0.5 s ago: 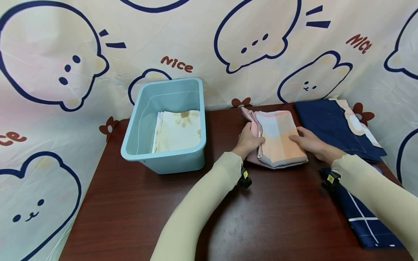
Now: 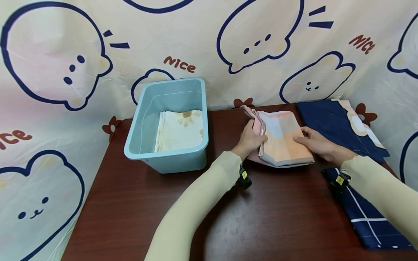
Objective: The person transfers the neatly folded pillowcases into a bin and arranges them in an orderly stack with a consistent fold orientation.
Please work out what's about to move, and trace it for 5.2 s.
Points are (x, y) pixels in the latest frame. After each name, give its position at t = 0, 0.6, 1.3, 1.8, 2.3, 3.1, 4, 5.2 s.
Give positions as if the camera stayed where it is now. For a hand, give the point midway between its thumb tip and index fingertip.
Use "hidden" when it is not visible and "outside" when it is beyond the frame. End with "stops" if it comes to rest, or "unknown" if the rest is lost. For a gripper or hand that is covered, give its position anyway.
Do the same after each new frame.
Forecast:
pink and orange plaid pillowcase: (282, 138) (285, 138) (287, 138) (287, 137) (287, 136) (279, 135) (264, 130) (239, 125)
left hand: (258, 128) (259, 131) (259, 129) (258, 128) (258, 128) (249, 126) (233, 122) (210, 118)
right hand: (290, 133) (294, 134) (297, 133) (296, 131) (295, 130) (290, 128) (278, 123) (256, 117)

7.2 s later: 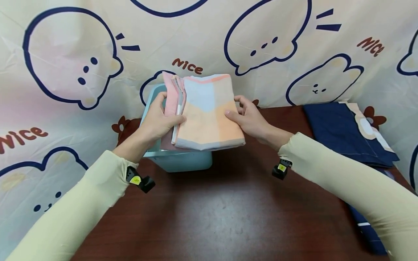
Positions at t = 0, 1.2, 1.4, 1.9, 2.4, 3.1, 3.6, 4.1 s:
pink and orange plaid pillowcase: (204, 112) (188, 110) (185, 110) (176, 111) (171, 114) (170, 118) (171, 121) (173, 125)
left hand: (177, 105) (158, 103) (157, 103) (150, 103) (150, 105) (156, 109) (159, 111) (163, 114)
right hand: (222, 106) (204, 107) (201, 107) (194, 106) (187, 108) (181, 110) (180, 114) (179, 116)

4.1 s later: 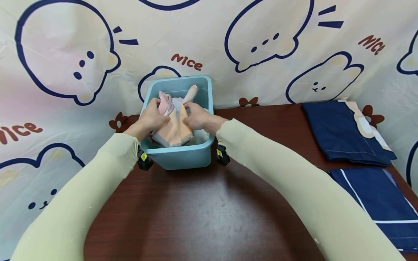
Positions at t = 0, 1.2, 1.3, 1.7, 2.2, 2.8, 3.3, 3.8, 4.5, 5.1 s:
pink and orange plaid pillowcase: (174, 122) (183, 127) stops
left hand: (161, 111) (163, 105) (163, 106) (167, 106) (174, 110) (188, 118) (195, 124) (203, 132) (222, 140) (233, 155)
right hand: (178, 113) (175, 106) (176, 107) (179, 109) (186, 114) (202, 121) (215, 127) (225, 137) (245, 144) (266, 154)

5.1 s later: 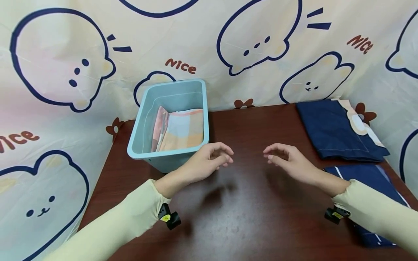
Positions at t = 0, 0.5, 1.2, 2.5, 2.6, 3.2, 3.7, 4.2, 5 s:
navy pillowcase with white lines: (366, 185) (366, 185) (366, 185) (354, 201) (351, 201) (333, 199) stops
left hand: (228, 156) (234, 165) (237, 175) (251, 190) (252, 190) (266, 186) (279, 186) (286, 190) (300, 193)
right hand: (261, 155) (281, 162) (316, 163) (309, 171) (306, 170) (292, 165) (305, 159) (327, 158) unknown

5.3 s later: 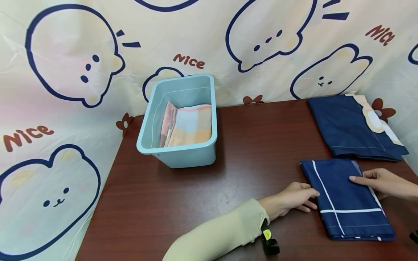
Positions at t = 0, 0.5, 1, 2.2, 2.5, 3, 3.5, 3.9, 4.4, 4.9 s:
navy pillowcase with white lines: (346, 199) (341, 196) (335, 195) (319, 188) (315, 185) (306, 182) (297, 177) (289, 170) (283, 164) (272, 158)
left hand: (312, 190) (315, 194) (307, 191) (291, 181) (287, 178) (279, 176) (269, 170) (262, 164) (254, 156) (243, 150)
right hand: (349, 182) (349, 176) (340, 177) (327, 174) (324, 172) (317, 169) (309, 164) (302, 157) (295, 149) (285, 142)

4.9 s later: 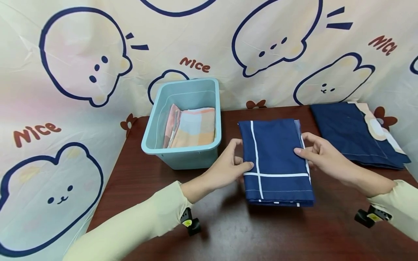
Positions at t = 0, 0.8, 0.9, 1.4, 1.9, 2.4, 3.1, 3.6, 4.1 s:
navy pillowcase with white lines: (276, 162) (258, 152) (255, 151) (243, 142) (231, 137) (220, 131) (205, 122) (198, 116) (189, 112)
left hand: (247, 153) (228, 143) (226, 142) (215, 134) (203, 127) (192, 122) (181, 113) (173, 107) (167, 104)
right hand: (288, 146) (271, 137) (269, 136) (257, 129) (247, 124) (236, 120) (222, 110) (213, 105) (205, 101)

